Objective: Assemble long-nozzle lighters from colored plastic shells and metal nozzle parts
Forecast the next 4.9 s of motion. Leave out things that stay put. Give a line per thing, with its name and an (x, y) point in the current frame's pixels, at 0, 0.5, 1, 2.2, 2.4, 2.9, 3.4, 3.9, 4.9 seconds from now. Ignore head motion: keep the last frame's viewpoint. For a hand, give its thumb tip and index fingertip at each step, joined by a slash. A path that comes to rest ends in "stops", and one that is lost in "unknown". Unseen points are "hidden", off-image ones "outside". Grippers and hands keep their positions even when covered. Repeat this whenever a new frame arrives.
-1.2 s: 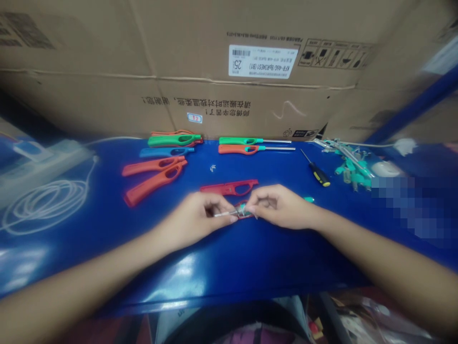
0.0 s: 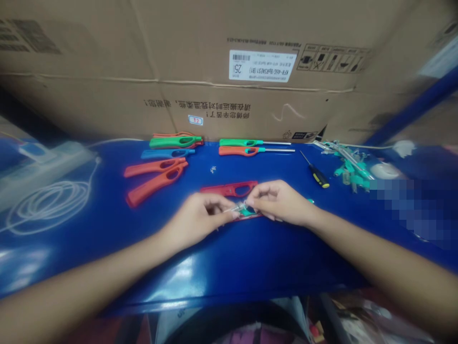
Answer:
clear lighter fuel tank: (233, 209) (234, 209) (233, 207) (233, 207) (233, 206) (234, 208) (228, 217) stops
left hand: (241, 215)/(238, 213) (241, 214)/(238, 212) (240, 215)/(236, 212) (240, 213)/(237, 209) (239, 213)/(236, 209) (239, 213)/(238, 210) (229, 223)/(227, 220) (226, 218)/(228, 218) (223, 217)/(226, 217)
right hand: (242, 204)/(251, 208) (242, 205)/(250, 209) (243, 201)/(249, 204) (242, 200)/(244, 202) (244, 201)/(248, 203) (241, 205)/(250, 207) (248, 191)/(248, 199) (252, 201)/(246, 200) (249, 230)/(235, 212)

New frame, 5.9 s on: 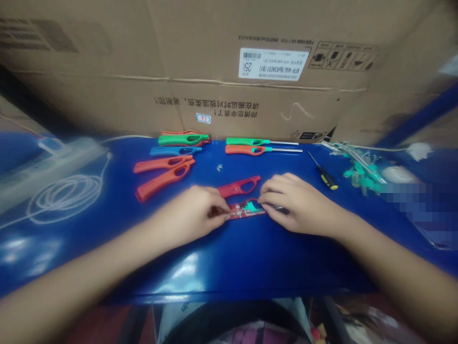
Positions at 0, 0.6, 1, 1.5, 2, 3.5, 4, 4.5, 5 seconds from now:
red lighter shell cover: (235, 188) (235, 188) (235, 188) (235, 188) (235, 188) (241, 188) (245, 195) (242, 207) (242, 208)
left hand: (227, 215)/(233, 217) (237, 219)/(242, 217) (238, 217)/(248, 214) (237, 217)/(247, 215) (238, 217)/(250, 215) (239, 215)/(248, 210) (232, 205)/(237, 191) (224, 219)/(230, 211) (224, 219)/(230, 211)
right hand: (266, 205)/(260, 206) (265, 213)/(264, 213) (265, 214)/(264, 216) (265, 214)/(264, 216) (266, 209)/(265, 212) (265, 193)/(265, 194) (266, 182)/(260, 181) (258, 217)/(249, 202) (257, 216)/(250, 204)

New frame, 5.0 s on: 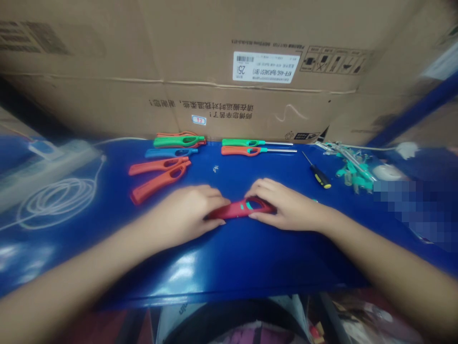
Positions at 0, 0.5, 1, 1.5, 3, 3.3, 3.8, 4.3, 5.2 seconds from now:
red lighter shell cover: (238, 208) (238, 208) (239, 202) (240, 192) (233, 210) (232, 202) (233, 197) (219, 177) (227, 193)
red lighter body with metal nozzle: (240, 214) (239, 213) (239, 206) (241, 196) (235, 213) (234, 206) (234, 201) (221, 181) (229, 197)
green nozzle collar: hidden (316, 200) (315, 196) (322, 188) (312, 202) (315, 198) (294, 181) (281, 171) (259, 190)
left hand: (220, 220)/(226, 212) (224, 218)/(227, 212) (231, 210)/(228, 203) (231, 205)/(230, 191) (233, 220)/(239, 209) (232, 212)/(237, 202) (229, 210)/(234, 194) (213, 186)/(214, 174) (222, 203)/(228, 192)
right hand: (253, 216)/(246, 204) (254, 215)/(245, 201) (255, 208)/(252, 205) (263, 197)/(259, 195) (249, 217)/(239, 210) (251, 210)/(247, 202) (255, 202)/(258, 200) (279, 174)/(276, 168) (260, 193)/(256, 189)

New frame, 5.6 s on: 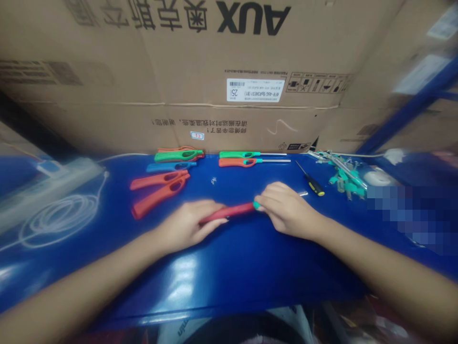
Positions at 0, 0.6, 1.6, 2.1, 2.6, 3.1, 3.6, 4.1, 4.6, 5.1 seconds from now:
red lighter shell cover: (228, 211) (230, 210) (231, 211) (225, 213) (228, 212) (241, 213) (247, 218) stops
red lighter body with metal nozzle: (229, 214) (232, 214) (232, 214) (226, 216) (230, 215) (242, 216) (248, 221) stops
green nozzle collar: (257, 205) (261, 204) (263, 204) (267, 204) (270, 205) (274, 206) (280, 209) hidden hidden hidden
black and yellow screwdriver: (313, 184) (313, 184) (285, 180) (239, 204) (243, 199) (263, 182) (271, 168) (258, 182) stops
small silver screw: hidden hidden hidden hidden (211, 186) (226, 193) (233, 201) (227, 214) (230, 217) (232, 221)
left hand: (223, 223)/(228, 212) (226, 218)/(228, 201) (217, 220)/(221, 209) (219, 220)/(225, 211) (222, 220)/(227, 209) (231, 228)/(234, 207) (240, 228)/(236, 201) (234, 217)/(234, 218) (233, 222)/(235, 222) (235, 227)/(236, 226)
right hand: (262, 205)/(254, 206) (259, 206)/(264, 205) (281, 183)/(283, 184) (243, 209)/(239, 200) (245, 204)/(240, 195) (263, 178)/(261, 178) (284, 142)/(275, 159) (269, 157)/(264, 173) (269, 158)/(264, 174) (270, 160)/(264, 176)

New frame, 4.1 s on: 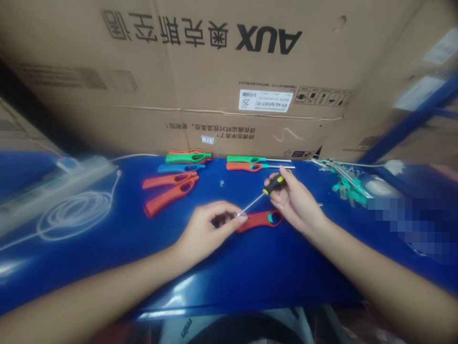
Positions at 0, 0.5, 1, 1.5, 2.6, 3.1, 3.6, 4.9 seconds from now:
red lighter shell cover: (257, 220) (257, 220) (257, 220) (257, 220) (257, 219) (257, 219) (261, 223) (269, 215)
red lighter body with metal nozzle: (258, 223) (258, 223) (258, 223) (258, 223) (257, 223) (258, 222) (262, 226) (270, 218)
black and yellow screwdriver: (273, 185) (273, 187) (276, 186) (285, 213) (269, 203) (265, 201) (271, 195) (272, 183)
small silver screw: (238, 215) (241, 218) (243, 221) (251, 234) hidden hidden hidden hidden
left hand: (245, 218)/(244, 219) (244, 222)/(245, 222) (245, 228)/(246, 226) (254, 243)/(254, 243) (242, 234)/(247, 218) (246, 235)/(248, 220) (252, 240)/(256, 218) (260, 227)/(267, 214)
right hand: (280, 162)/(273, 177) (280, 163)/(273, 178) (282, 166)/(275, 180) (274, 226)/(292, 201) (261, 218)/(274, 185) (259, 214)/(260, 182) (255, 203)/(253, 182) (279, 177)/(257, 166)

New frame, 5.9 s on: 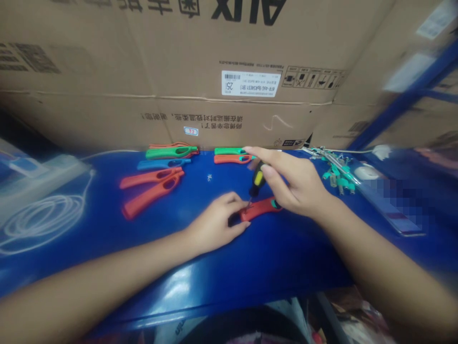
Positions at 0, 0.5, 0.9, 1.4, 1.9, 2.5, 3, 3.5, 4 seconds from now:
right hand: (260, 173)/(244, 155) (257, 182)/(237, 172) (250, 192)/(242, 175) (264, 177)/(244, 167) (256, 184)/(242, 166) (264, 178)/(236, 163) (255, 185)/(243, 169) (256, 185)/(241, 169) (263, 167)/(241, 158)

